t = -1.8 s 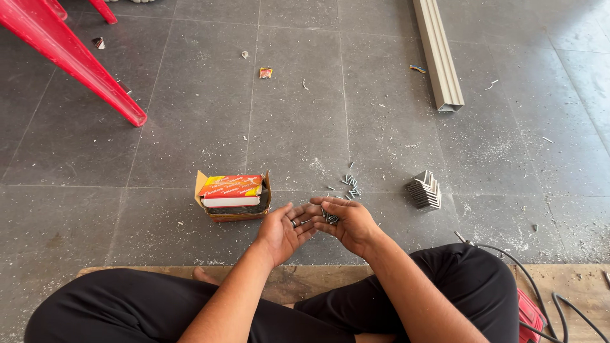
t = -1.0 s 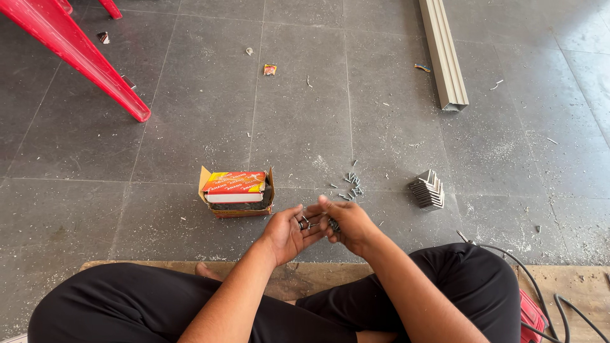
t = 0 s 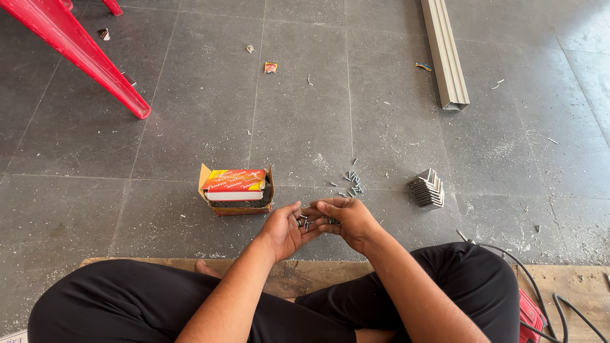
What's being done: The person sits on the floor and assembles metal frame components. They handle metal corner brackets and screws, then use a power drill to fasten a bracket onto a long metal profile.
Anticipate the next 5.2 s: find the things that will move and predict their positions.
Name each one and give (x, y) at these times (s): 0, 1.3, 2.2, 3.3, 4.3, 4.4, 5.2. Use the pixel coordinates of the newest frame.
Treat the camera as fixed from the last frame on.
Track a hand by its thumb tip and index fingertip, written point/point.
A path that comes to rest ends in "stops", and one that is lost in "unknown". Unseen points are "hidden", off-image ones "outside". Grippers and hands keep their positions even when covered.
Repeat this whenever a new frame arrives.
handful of small screws: (316, 222) (315, 216) (305, 223) (301, 220) (307, 226) (306, 225) (296, 221)
right hand: (321, 202)/(313, 205) (338, 199)/(321, 192) (315, 204)/(310, 216) (328, 209)/(318, 198) (319, 196)/(314, 204) (326, 191)/(319, 200) (331, 193)/(319, 190)

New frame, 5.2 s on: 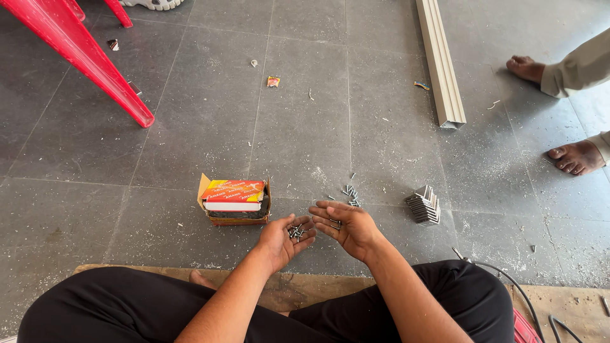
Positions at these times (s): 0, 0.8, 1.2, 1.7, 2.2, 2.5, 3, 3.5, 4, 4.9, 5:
handful of small screws: (295, 232) (296, 233) (300, 238) (298, 236) (300, 236) (289, 237) (277, 233) (285, 229) (255, 243) (219, 203) (212, 206)
left hand: (292, 215)/(310, 220) (291, 216)/(309, 220) (295, 217)/(313, 224) (294, 218)/(311, 222) (297, 218)/(313, 226) (286, 219)/(298, 225) (270, 216)/(278, 220) (275, 211)/(286, 213) (251, 227)/(256, 232) (209, 184)/(219, 183) (202, 188)/(212, 187)
right hand: (332, 206)/(319, 203) (334, 224)/(322, 203) (321, 214)/(309, 212) (334, 221)/(318, 199) (329, 216)/(316, 198) (338, 211)/(330, 198) (292, 211)/(285, 202) (284, 218)/(283, 211) (243, 197)/(234, 191) (246, 212)/(246, 206) (243, 213)/(244, 212)

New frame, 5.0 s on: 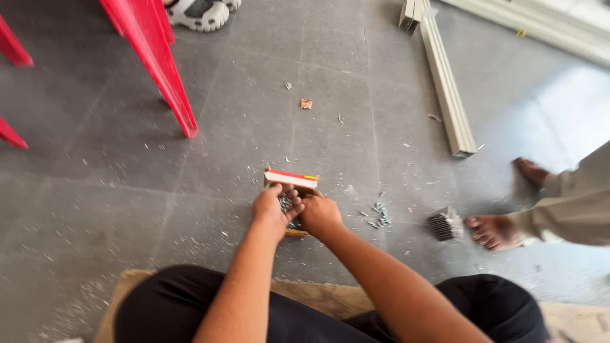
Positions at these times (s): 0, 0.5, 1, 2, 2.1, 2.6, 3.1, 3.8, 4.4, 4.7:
handful of small screws: (286, 204) (293, 204) (299, 204) (354, 240) (354, 241) (339, 219) (284, 194) hidden hidden (412, 209)
left hand: (278, 187)/(288, 187) (287, 175)/(296, 176) (294, 187)/(303, 190) (351, 220)/(362, 227) (352, 220)/(363, 227) (335, 202)/(344, 206) (270, 180)/(280, 180) (380, 223)/(389, 228) (381, 243)/(372, 221) (389, 229)/(376, 203)
right hand: (304, 214)/(303, 214) (313, 195)/(313, 184) (340, 199)/(335, 198) (399, 221)/(391, 222) (386, 233)/(378, 228) (389, 229)/(379, 224) (343, 193)/(343, 185) (368, 219)/(357, 217) (418, 223)/(413, 218) (410, 214)/(405, 209)

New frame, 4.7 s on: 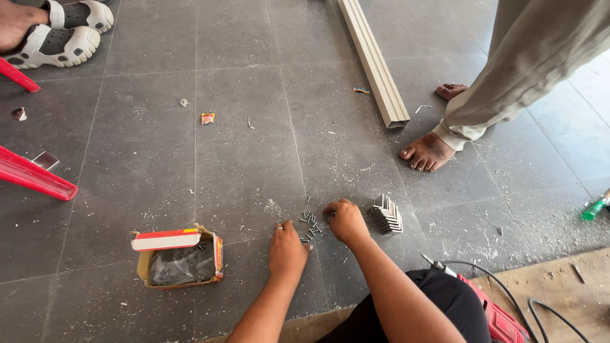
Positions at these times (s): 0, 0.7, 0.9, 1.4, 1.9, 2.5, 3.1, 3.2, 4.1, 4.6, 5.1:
red and yellow cardboard screw box: (180, 257) (180, 257) (180, 257) (180, 257) (197, 258) (189, 260) (225, 249) (223, 256) (215, 252) (208, 257) (209, 255)
handful of small screws: (332, 213) (309, 227) (309, 230) (314, 226) (311, 227) (303, 227) stops
small pile of loose screws: (310, 225) (309, 227) (311, 231) (323, 221) (343, 216) stops
left hand: (309, 245)/(288, 221) (310, 239)/(298, 219) (307, 240)/(298, 220) (268, 287)/(264, 260) (164, 258)/(146, 244) (171, 253)/(146, 231) (210, 261)/(195, 232) (205, 261)/(193, 237) (196, 264)/(186, 256) (202, 265)/(191, 273) (203, 264)/(193, 266)
right hand: (332, 219)/(326, 213) (320, 223)/(309, 211) (321, 217)/(312, 210) (330, 232)/(320, 219) (316, 246)/(308, 216) (202, 272)/(203, 255) (230, 256)/(241, 223) (238, 254)/(247, 219) (239, 265)/(234, 256) (204, 285)/(201, 238) (225, 275)/(187, 236)

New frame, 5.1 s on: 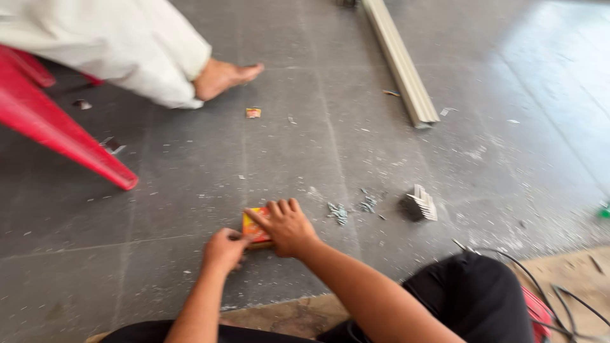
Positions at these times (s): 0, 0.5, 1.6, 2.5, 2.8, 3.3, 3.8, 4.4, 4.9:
red and yellow cardboard screw box: (261, 227) (372, 194) (568, 204) stops
long white metal profile: hidden hidden (363, 45) (363, 45) (293, 66) (314, 82) (282, 120) (249, 148) (244, 165)
left hand: (252, 237)/(241, 239) (237, 233)/(227, 232) (235, 230)/(223, 225) (273, 229)/(263, 215) (253, 168)/(223, 148) (213, 206)/(194, 195) (152, 239)/(139, 224) (123, 238)/(119, 232) (79, 278)/(73, 266)
right hand: (276, 245)/(246, 207) (369, 212)/(385, 174) (493, 187)/(490, 184) (351, 196)/(350, 189) (352, 200)/(352, 193) (340, 196)/(339, 189) (293, 172)/(298, 163) (278, 160)/(260, 130) (278, 152)/(266, 131)

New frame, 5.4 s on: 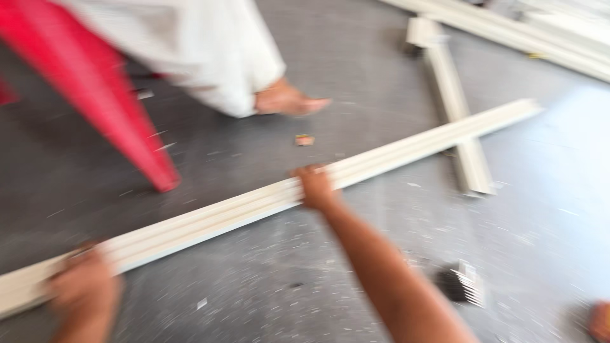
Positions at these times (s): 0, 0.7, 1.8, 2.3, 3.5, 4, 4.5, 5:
handful of small screws: (388, 259) (388, 259) (388, 259) (388, 259) (388, 259) (413, 264) hidden hidden
long white metal profile: (267, 200) (262, 224) (357, 238) (379, 237) (464, 223) stops
left hand: (103, 263)/(90, 253) (146, 290)/(122, 245) (251, 270)/(252, 229) (279, 267)/(277, 229) (451, 279)/(447, 255) (414, 266)/(410, 255) (420, 266)/(417, 258) (451, 271)/(453, 265)
right hand: (299, 200)/(292, 171) (411, 195)/(393, 191) (386, 248)/(381, 216) (448, 262)/(449, 245) (461, 261)/(458, 247) (421, 267)/(418, 257) (446, 262)/(445, 253) (502, 260)/(505, 255)

